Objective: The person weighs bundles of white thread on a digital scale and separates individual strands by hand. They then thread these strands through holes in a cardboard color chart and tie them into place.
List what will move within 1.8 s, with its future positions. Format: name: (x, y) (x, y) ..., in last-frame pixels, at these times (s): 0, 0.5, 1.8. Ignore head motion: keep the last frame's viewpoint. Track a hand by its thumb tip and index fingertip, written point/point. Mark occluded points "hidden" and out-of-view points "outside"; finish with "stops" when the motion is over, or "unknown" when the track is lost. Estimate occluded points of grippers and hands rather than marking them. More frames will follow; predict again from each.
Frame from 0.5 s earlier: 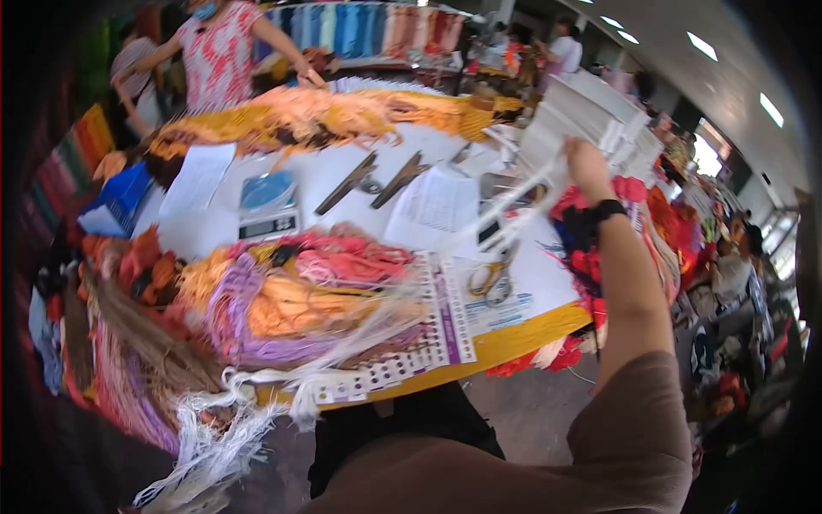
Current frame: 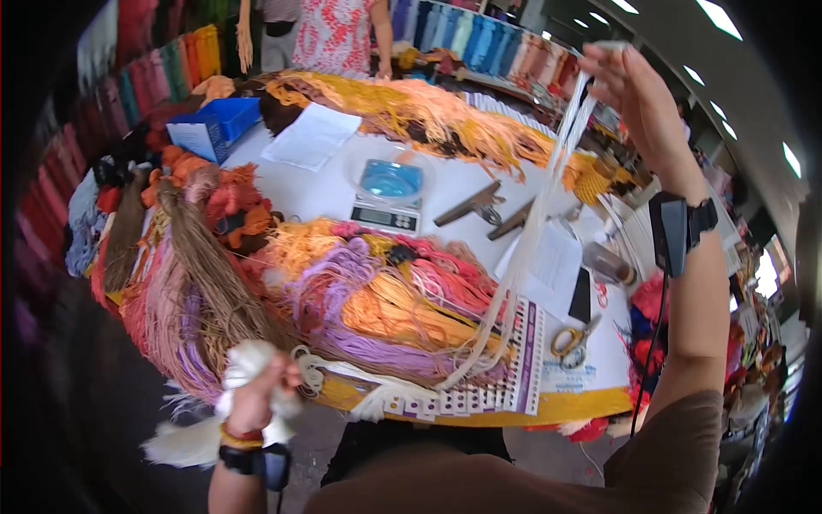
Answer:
thick white thread skein: (244, 385) (278, 360) hidden
thin bunch of white thread strands: (539, 218) (431, 75) (466, 209)
left hand: (273, 358)/(288, 364) (306, 333)/(318, 343) (376, 376)/(379, 368)
right hand: (628, 53)/(598, 51) outside (377, 386)/(376, 378)

